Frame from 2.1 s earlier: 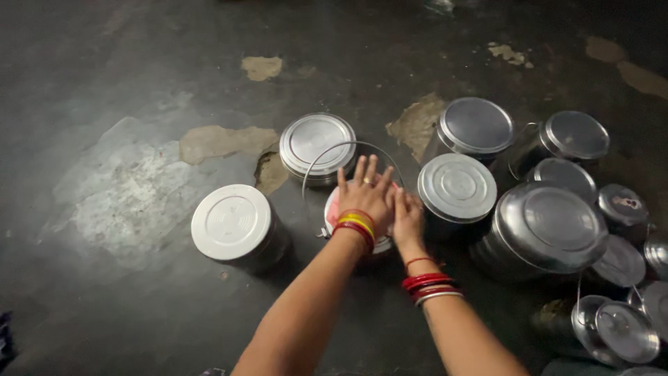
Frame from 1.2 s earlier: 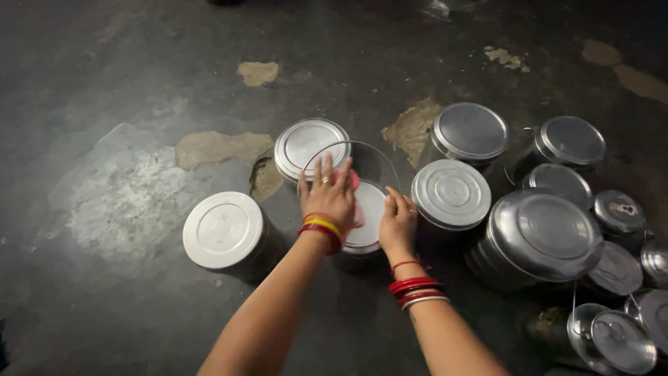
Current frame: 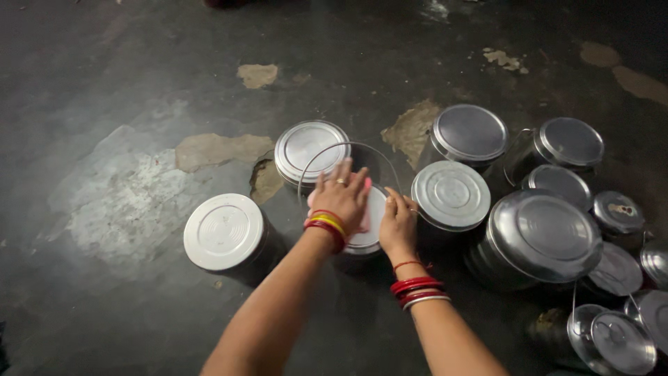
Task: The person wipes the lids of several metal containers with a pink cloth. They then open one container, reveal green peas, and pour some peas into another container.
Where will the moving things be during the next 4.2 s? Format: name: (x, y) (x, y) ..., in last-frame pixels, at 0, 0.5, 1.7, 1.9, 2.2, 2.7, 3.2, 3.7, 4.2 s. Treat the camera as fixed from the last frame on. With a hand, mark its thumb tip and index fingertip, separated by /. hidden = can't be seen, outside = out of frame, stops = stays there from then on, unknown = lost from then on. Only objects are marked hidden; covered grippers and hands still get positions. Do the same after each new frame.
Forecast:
pink cloth: (349, 206) (338, 213) (336, 220) (341, 206) (333, 220) (340, 207) (331, 212) (332, 219) (318, 239)
steel container with wire handle: (354, 225) (354, 227) (353, 226) (356, 226) (356, 224) (357, 224) (357, 231) (358, 232) (364, 244)
left hand: (367, 188)/(363, 168) (383, 207)/(380, 181) (384, 211)/(382, 185) (368, 190)/(362, 167) (372, 214)/(363, 187) (354, 201)/(341, 176) (368, 189)/(361, 172) (337, 196)/(332, 192) (299, 206)/(301, 208)
right hand: (390, 200)/(388, 191) (392, 198)/(389, 189) (394, 196)/(390, 190) (393, 197)/(388, 189) (393, 196)/(386, 189) (390, 196)/(384, 189) (388, 197)/(382, 191) (377, 205)/(383, 194) (387, 214)/(389, 199)

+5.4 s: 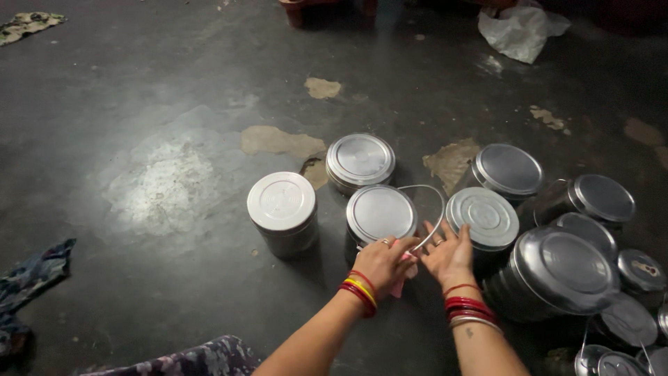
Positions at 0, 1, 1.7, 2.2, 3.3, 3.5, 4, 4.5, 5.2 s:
pink cloth: (403, 272) (370, 222) (373, 223) (374, 225) (388, 222) (385, 217) (377, 217) (392, 209) (373, 216)
steel container with wire handle: (381, 223) (382, 222) (382, 225) (382, 224) (403, 236) (402, 231) (397, 224) stops
left hand: (413, 260)/(415, 242) (366, 202)/(369, 188) (369, 206)/(369, 185) (366, 208)/(367, 189) (382, 201)/(382, 195) (377, 200)/(377, 190) (373, 200)/(381, 199) (391, 189)/(400, 190) (373, 195)/(382, 194)
right hand: (469, 226)/(441, 219) (403, 227)/(419, 209) (412, 229)/(425, 226) (397, 226)/(406, 202) (413, 216)/(430, 195) (414, 210)/(428, 190) (409, 202)/(427, 185) (415, 207)/(430, 187) (416, 208)/(430, 188)

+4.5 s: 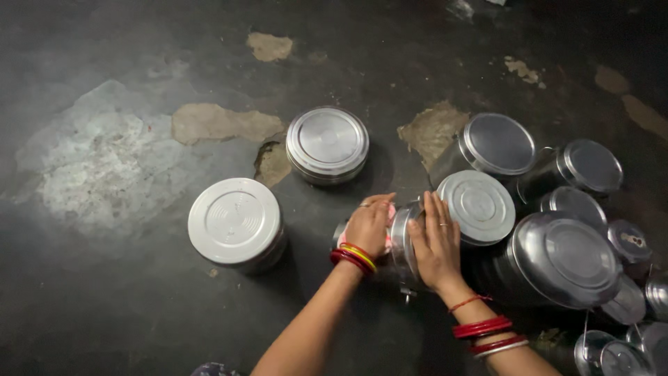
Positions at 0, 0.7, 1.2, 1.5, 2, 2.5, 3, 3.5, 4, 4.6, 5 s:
pink cloth: (384, 225) (361, 233) (369, 237) (365, 238) (353, 237) (364, 225) (380, 213) (375, 220) (381, 222) (367, 222) (373, 222)
steel container with wire handle: (397, 243) (392, 247) (393, 246) (393, 245) (396, 242) (396, 240) (395, 239) (387, 235) stops
left hand: (382, 201)/(392, 198) (360, 208)/(369, 203) (371, 212)/(377, 203) (395, 210)/(391, 190) (374, 207)/(381, 206) (383, 200)/(387, 197) (385, 197)/(389, 194) (407, 193)/(410, 190) (423, 205)/(426, 190) (406, 200)/(405, 187) (418, 206)/(417, 186)
right hand: (415, 224)/(429, 195) (416, 227)/(430, 197) (416, 225)/(431, 197) (415, 224)/(432, 197) (414, 220)/(432, 196) (413, 220)/(432, 196) (413, 216)/(430, 192) (412, 215)/(430, 191) (402, 220)/(422, 190) (411, 211)/(427, 185) (403, 211)/(423, 185)

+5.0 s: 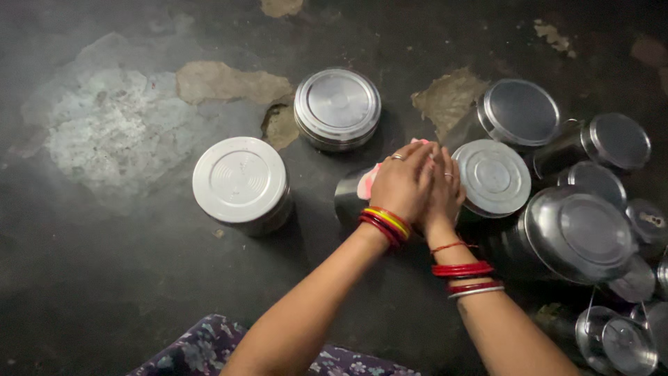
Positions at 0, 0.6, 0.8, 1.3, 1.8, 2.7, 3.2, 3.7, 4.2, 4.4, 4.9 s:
pink cloth: (381, 180) (371, 175) (372, 170) (366, 165) (365, 171) (404, 137) (365, 165) (367, 158) (381, 149) (413, 126) (412, 127)
steel container with wire handle: (390, 198) (390, 192) (395, 190) (391, 182) (388, 173) (391, 178) (390, 178) (392, 177) (398, 178) (400, 177) (405, 179)
left hand: (429, 164)/(429, 144) (426, 146)/(429, 139) (422, 138)/(422, 132) (411, 129)/(414, 123) (375, 154)/(376, 142) (406, 123)/(409, 116) (410, 136)/(414, 127) (414, 129)/(419, 123) (411, 131)/(414, 120) (412, 120)/(413, 116) (415, 119)/(413, 113)
right hand: (412, 172)/(436, 146) (412, 171)/(436, 143) (415, 164)/(435, 138) (412, 149)/(424, 123) (397, 135)/(418, 117) (411, 143)/(430, 119) (414, 144)/(429, 121) (415, 147)/(425, 121) (413, 144)/(426, 119) (412, 148)/(425, 119) (415, 140)/(427, 117)

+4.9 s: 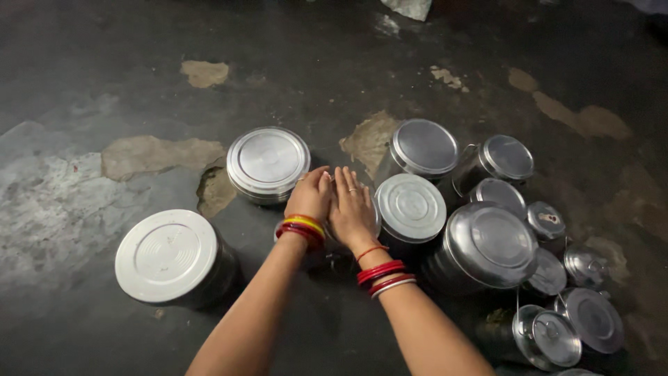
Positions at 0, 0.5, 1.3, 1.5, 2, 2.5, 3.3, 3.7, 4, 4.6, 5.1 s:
pink cloth: (326, 180) (319, 181) (320, 177) (297, 210) (314, 177) (271, 207) (284, 208) (292, 213) (294, 205) (288, 211) (294, 206)
steel container with wire handle: (331, 228) (329, 228) (323, 228) (324, 231) (320, 231) (302, 226) (321, 228) stops
left hand: (325, 173)/(325, 167) (322, 178)/(323, 171) (322, 169)/(322, 163) (322, 181)/(324, 169) (314, 169)/(316, 168) (271, 197)/(274, 191) (327, 196)/(312, 169) (341, 203)/(336, 178) (319, 191)/(309, 166) (315, 198)/(311, 174) (327, 196)/(323, 171)
right hand: (332, 191)/(339, 168) (329, 194)/(336, 169) (330, 197)/(334, 170) (330, 195)/(334, 169) (325, 198)/(326, 174) (295, 213)/(294, 190) (346, 188)/(347, 181) (354, 185)/(347, 188) (353, 183)/(345, 187) (350, 192)/(348, 190) (350, 192)/(349, 190)

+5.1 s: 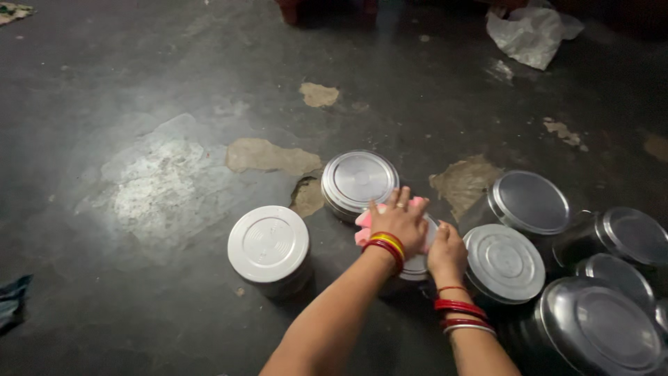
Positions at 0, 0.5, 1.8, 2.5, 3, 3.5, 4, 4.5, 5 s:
pink cloth: (388, 223) (386, 231) (368, 226) (377, 220) (391, 220) (392, 219) (397, 215) (403, 204) (403, 212)
steel container with wire handle: (407, 254) (407, 249) (407, 243) stops
left hand: (424, 222)/(424, 198) (436, 235)/(436, 213) (409, 196)/(401, 198) (423, 214)/(411, 191) (424, 224)/(424, 202) (433, 214)/(424, 189) (433, 205)/(425, 180) (436, 193)/(431, 169) (440, 204)/(434, 178)
right hand: (444, 224)/(441, 222) (446, 223)/(442, 220) (414, 247)/(447, 233) (419, 245)/(447, 228) (435, 233)/(447, 217) (442, 221)/(449, 208) (445, 223)/(448, 209) stops

